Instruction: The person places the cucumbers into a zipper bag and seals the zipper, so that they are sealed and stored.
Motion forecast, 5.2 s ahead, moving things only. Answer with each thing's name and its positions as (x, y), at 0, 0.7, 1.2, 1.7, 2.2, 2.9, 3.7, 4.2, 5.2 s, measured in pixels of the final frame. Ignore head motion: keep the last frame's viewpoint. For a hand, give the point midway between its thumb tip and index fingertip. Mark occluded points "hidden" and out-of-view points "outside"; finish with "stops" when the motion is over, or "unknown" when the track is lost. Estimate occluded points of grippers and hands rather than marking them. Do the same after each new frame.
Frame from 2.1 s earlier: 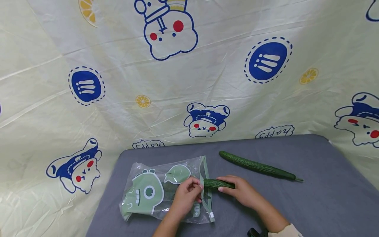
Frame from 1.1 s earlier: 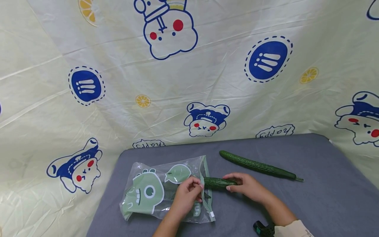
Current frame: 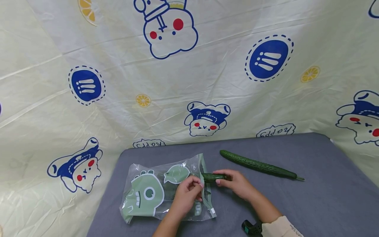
green cucumber: (194, 177) (188, 177) (181, 177) (178, 178) (175, 178) (171, 177) (169, 176) (169, 176) hidden
right hand: (221, 175) (217, 174) (207, 176) (208, 176) (205, 176) (204, 179) (213, 175) (226, 166) (263, 156)

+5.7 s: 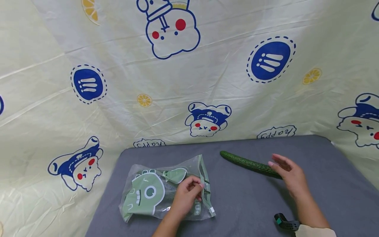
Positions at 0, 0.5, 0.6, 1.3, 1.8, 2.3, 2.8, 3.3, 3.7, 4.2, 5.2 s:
green cucumber: (259, 167) (259, 167) (259, 167) (259, 167) (258, 167) (254, 169) (247, 174) (235, 179) (228, 182) (218, 185) (213, 185)
right hand: (276, 157) (285, 159) (285, 161) (279, 168) (278, 168) (274, 170) (268, 173) (259, 175) (253, 177) (242, 180) (238, 184)

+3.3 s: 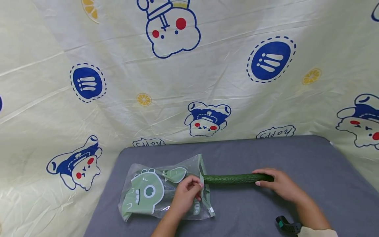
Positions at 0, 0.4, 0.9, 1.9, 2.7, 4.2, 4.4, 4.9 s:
green cucumber: (235, 179) (227, 182) (217, 184) (212, 185) (206, 184) (198, 182) (193, 182) (185, 182)
right hand: (258, 175) (252, 177) (242, 180) (237, 184) (230, 181) (229, 182) (225, 183) (218, 185)

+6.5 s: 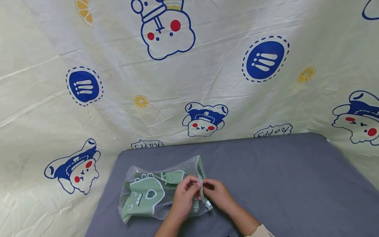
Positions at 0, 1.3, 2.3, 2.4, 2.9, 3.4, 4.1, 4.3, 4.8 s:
clear zipper bag with green cartoon print: (164, 190) (180, 186) (195, 155) (194, 154) (209, 159) (217, 149) (221, 147) (222, 148) (226, 152)
left hand: (208, 183) (192, 159) (173, 125) (175, 125) (189, 137) (188, 141) (189, 130) (192, 128) (199, 123)
right hand: (205, 184) (213, 170) (226, 136) (230, 130) (242, 114) (257, 104) (254, 102) (244, 105) (208, 117)

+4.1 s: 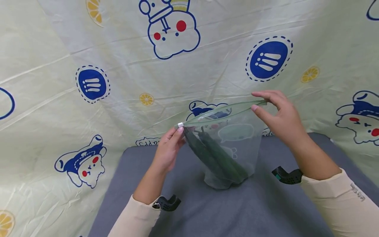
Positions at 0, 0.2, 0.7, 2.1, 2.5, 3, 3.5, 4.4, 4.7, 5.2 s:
clear zipper bag with green cartoon print: (224, 145) (225, 145) (229, 149) (228, 149) (226, 149) (225, 148) (221, 148) (218, 145) (216, 136) (214, 128)
left hand: (193, 128) (196, 126) (203, 121) (201, 118) (198, 120) (193, 120) (188, 120) (182, 120) (183, 110) (186, 120)
right hand: (257, 100) (247, 103) (212, 115) (216, 115) (223, 116) (234, 115) (243, 114) (256, 103) (254, 92) (260, 110)

